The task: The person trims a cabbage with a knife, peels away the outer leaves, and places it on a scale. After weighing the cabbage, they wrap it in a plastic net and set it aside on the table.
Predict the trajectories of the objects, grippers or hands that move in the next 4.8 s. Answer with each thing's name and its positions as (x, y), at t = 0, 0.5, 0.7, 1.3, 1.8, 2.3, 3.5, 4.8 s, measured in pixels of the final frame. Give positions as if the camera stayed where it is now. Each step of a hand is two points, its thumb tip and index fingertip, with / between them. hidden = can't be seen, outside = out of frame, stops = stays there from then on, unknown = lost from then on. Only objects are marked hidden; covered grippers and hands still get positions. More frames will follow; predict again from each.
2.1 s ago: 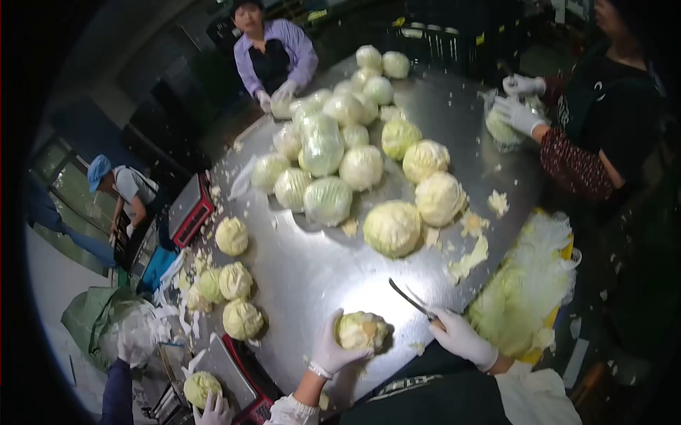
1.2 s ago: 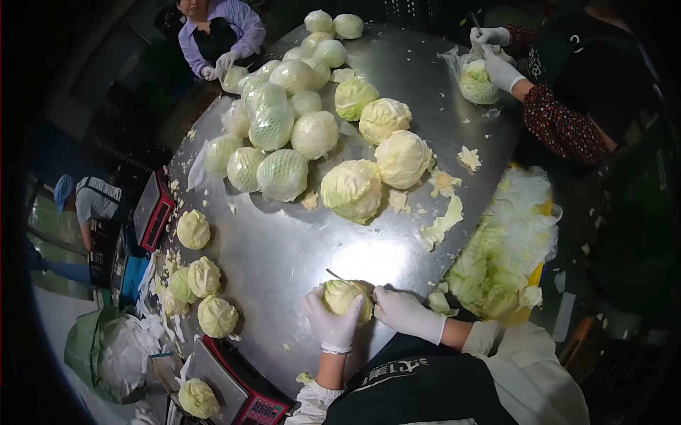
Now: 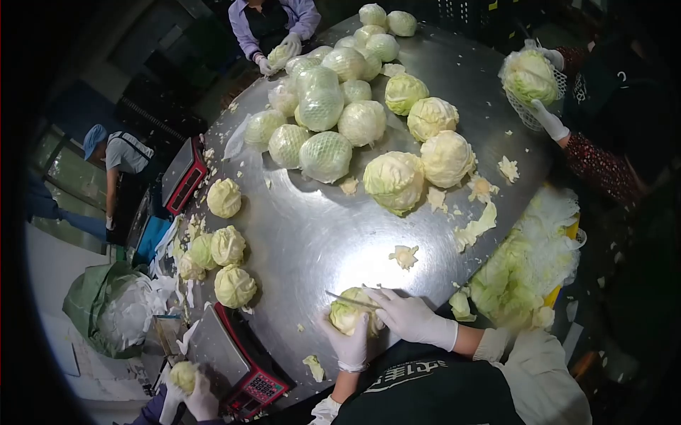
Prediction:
curved knife: (364, 304) (387, 290) (397, 275) (451, 268) (382, 300) (416, 241) (398, 284) (388, 256)
small pale cabbage: (355, 312) (342, 322) (345, 321) (329, 326) (373, 313) (356, 324) (364, 315) (325, 335)
left hand: (366, 315)/(332, 305) (349, 333)/(315, 320) (347, 329)/(321, 312) (305, 329)/(320, 301) (384, 308)/(367, 284) (354, 334)/(340, 303) (379, 325)/(346, 304) (351, 349)/(311, 314)
right hand: (383, 312)/(373, 286) (385, 299)/(386, 289) (404, 294)/(409, 288) (454, 279)/(456, 254) (397, 310)/(387, 280) (422, 255)/(422, 241) (391, 295)/(397, 287) (399, 278)/(403, 264)

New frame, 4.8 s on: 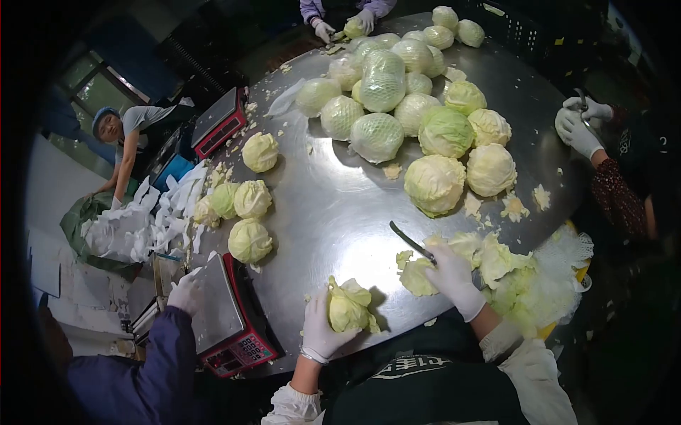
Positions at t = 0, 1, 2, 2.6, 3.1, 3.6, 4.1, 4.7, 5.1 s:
curved knife: (417, 246) (528, 252) (446, 279) (457, 289) (453, 288) (421, 294) (402, 295) (403, 276) (399, 285)
small pale cabbage: (348, 308) (363, 300) (264, 258) (263, 244) stops
pale yellow cabbage: (434, 185) (434, 185) (434, 185) (439, 181) (405, 230) (387, 291) (382, 291) (386, 288) (377, 300)
left hand: (358, 329)/(329, 286) (340, 306)/(357, 286) (284, 265)/(264, 241) (449, 213)/(440, 156) (406, 247)/(391, 208) (397, 307)/(380, 267) (390, 296)/(361, 272) (395, 292)/(365, 268) (376, 319)/(349, 285)
right hand: (423, 270)/(429, 258) (518, 276)/(539, 246) (441, 301)/(447, 278) (448, 315)/(446, 308) (450, 308)/(447, 297) (423, 304)/(424, 291) (417, 318)/(424, 312) (416, 301)/(422, 295) (401, 306)/(403, 291)

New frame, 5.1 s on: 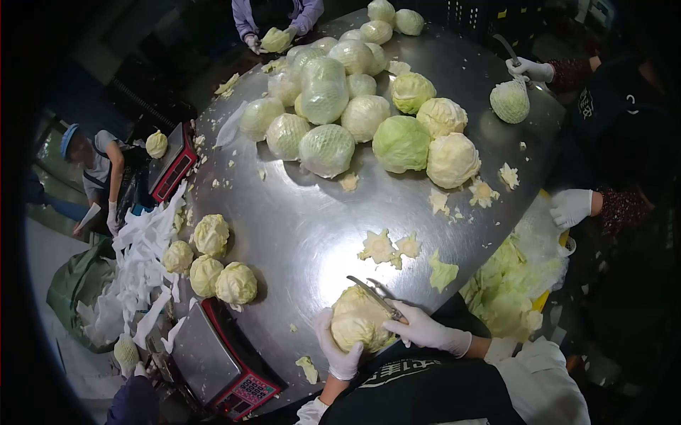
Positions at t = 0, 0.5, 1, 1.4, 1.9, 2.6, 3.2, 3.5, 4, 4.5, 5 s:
curved knife: (380, 301) (398, 282) (420, 263) (390, 302) (411, 258) (394, 303) (426, 260) (380, 300) (402, 293) (415, 295) (395, 296)
pale yellow cabbage: (362, 319) (381, 303) (342, 317) (383, 310) (390, 310) (369, 316) (357, 308) (371, 309) (380, 309) (380, 306) (373, 310)
left hand: (365, 341)/(330, 311) (396, 320)/(355, 297) (325, 322)/(324, 305) (395, 320)/(363, 294) (394, 322)/(364, 297) (368, 323)/(341, 310) (336, 309)/(338, 298) (363, 313)/(338, 296) (381, 310)/(357, 293) (379, 309)/(363, 291) (379, 310)/(356, 290)
right hand: (387, 323)/(386, 305) (404, 295)/(400, 270) (432, 279)/(432, 272) (407, 317)/(406, 282) (422, 272)/(420, 260) (392, 318)/(391, 287) (425, 280)/(428, 269) (399, 319)/(390, 297) (410, 319)/(412, 300) (418, 311)/(411, 297) (404, 323)/(397, 298)

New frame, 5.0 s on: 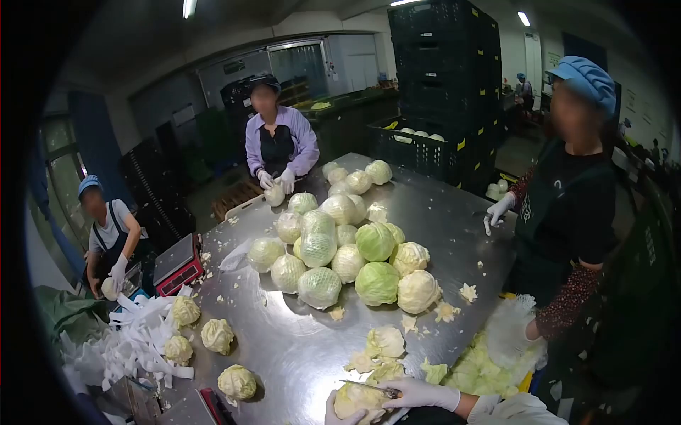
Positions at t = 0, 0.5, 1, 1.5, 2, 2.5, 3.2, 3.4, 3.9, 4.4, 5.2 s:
curved knife: (375, 388) (438, 356) (379, 378) (364, 372) (369, 377) (382, 363) (365, 388) (365, 389) (383, 351) (347, 395) (358, 387)
pale yellow cabbage: (359, 403) (353, 406) (353, 407) (352, 405) (348, 404) (354, 396) (355, 394) (355, 393) (353, 398) (343, 401) (350, 402)
bunch of loose cabbage leaves: (383, 370) (383, 370) (383, 370) (383, 370) (383, 370) (383, 370) (383, 370) (383, 370) (365, 360) (358, 377) (358, 377)
left hand: (363, 402)/(344, 389) (360, 408)/(336, 393) (351, 412)/(334, 397) (345, 411)/(338, 398) (333, 410)/(341, 399) (338, 395)/(320, 386) (361, 396)/(337, 387) (362, 394)/(339, 386) (361, 406)/(336, 393) (350, 409)/(326, 399) (357, 410)/(332, 400)
right hand: (383, 406)/(377, 390) (432, 363)/(433, 354) (385, 403)/(384, 391) (371, 391)/(373, 387) (374, 400)/(375, 388) (379, 381)/(382, 360) (382, 398)/(381, 378) (379, 398)/(379, 376) (384, 354)/(382, 354) (367, 402)/(359, 380) (371, 393)/(372, 386)

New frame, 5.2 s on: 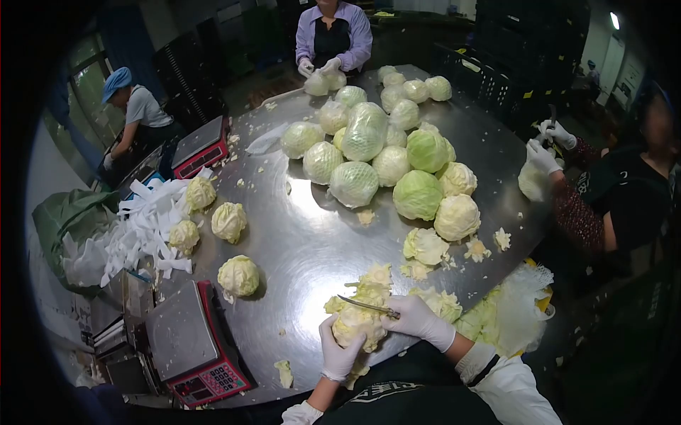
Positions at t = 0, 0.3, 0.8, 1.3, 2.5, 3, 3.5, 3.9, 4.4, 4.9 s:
curved knife: (371, 307) (412, 280) (383, 293) (377, 307) (371, 336) (425, 287) (395, 286) (365, 273) (457, 275) (490, 315)
pale yellow cabbage: (359, 323) (354, 327) (353, 327) (372, 336) (373, 355) (281, 304) (232, 292) stops
bunch of loose cabbage leaves: (373, 287) (373, 287) (373, 287) (373, 287) (373, 287) (373, 287) (373, 287) (378, 305) (445, 315) hidden
left hand: (363, 333)/(338, 315) (356, 342)/(331, 323) (364, 334)/(335, 317) (377, 355)/(357, 322) (375, 376)/(364, 333) (256, 306)/(278, 292) (287, 355)/(262, 341) (345, 366)/(308, 342) (438, 335)/(429, 300) (417, 293)/(402, 264)
right hand: (383, 317)/(386, 309) (404, 296)/(406, 287) (388, 315)/(390, 310) (385, 321)/(384, 300) (382, 350)/(371, 332) (410, 314)/(409, 308) (392, 301)/(394, 283) (371, 296)/(375, 270) (449, 305)/(459, 277) (479, 322)/(491, 309)

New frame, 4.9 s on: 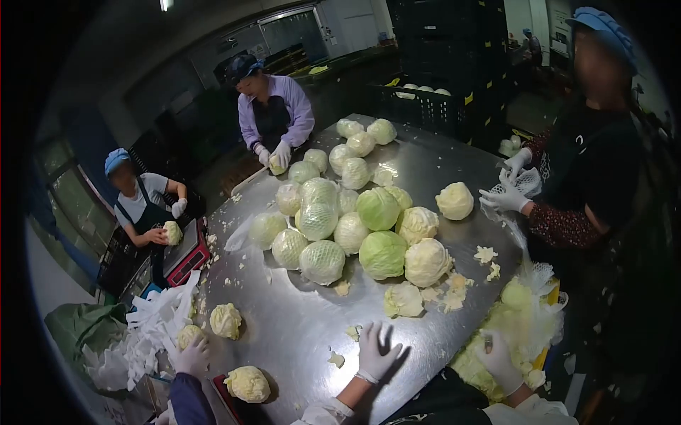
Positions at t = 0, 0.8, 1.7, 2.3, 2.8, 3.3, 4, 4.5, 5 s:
curved knife: (487, 342) (451, 338) (365, 371) (363, 385) (369, 379) (378, 375) (387, 343) hidden hidden
large green cabbage: (383, 255) (376, 260) (342, 389) (345, 386) (346, 380) (338, 387) (372, 376) (365, 400) (346, 399)
left hand: (404, 347)/(383, 325) (389, 282)/(381, 245) (345, 395)/(311, 379) (352, 389)/(318, 378) (354, 379)/(330, 368) (339, 396)/(310, 372) (378, 396)/(342, 371) outside/(361, 389) (352, 414)/(320, 394)
right hand: (477, 353)/(487, 336) (448, 347)/(453, 341) (385, 386)/(384, 378) (384, 402)/(384, 391) (383, 396)/(389, 390) (389, 387)/(394, 382) (398, 356)/(396, 345) (378, 374)/(372, 363) (397, 372)/(400, 346)

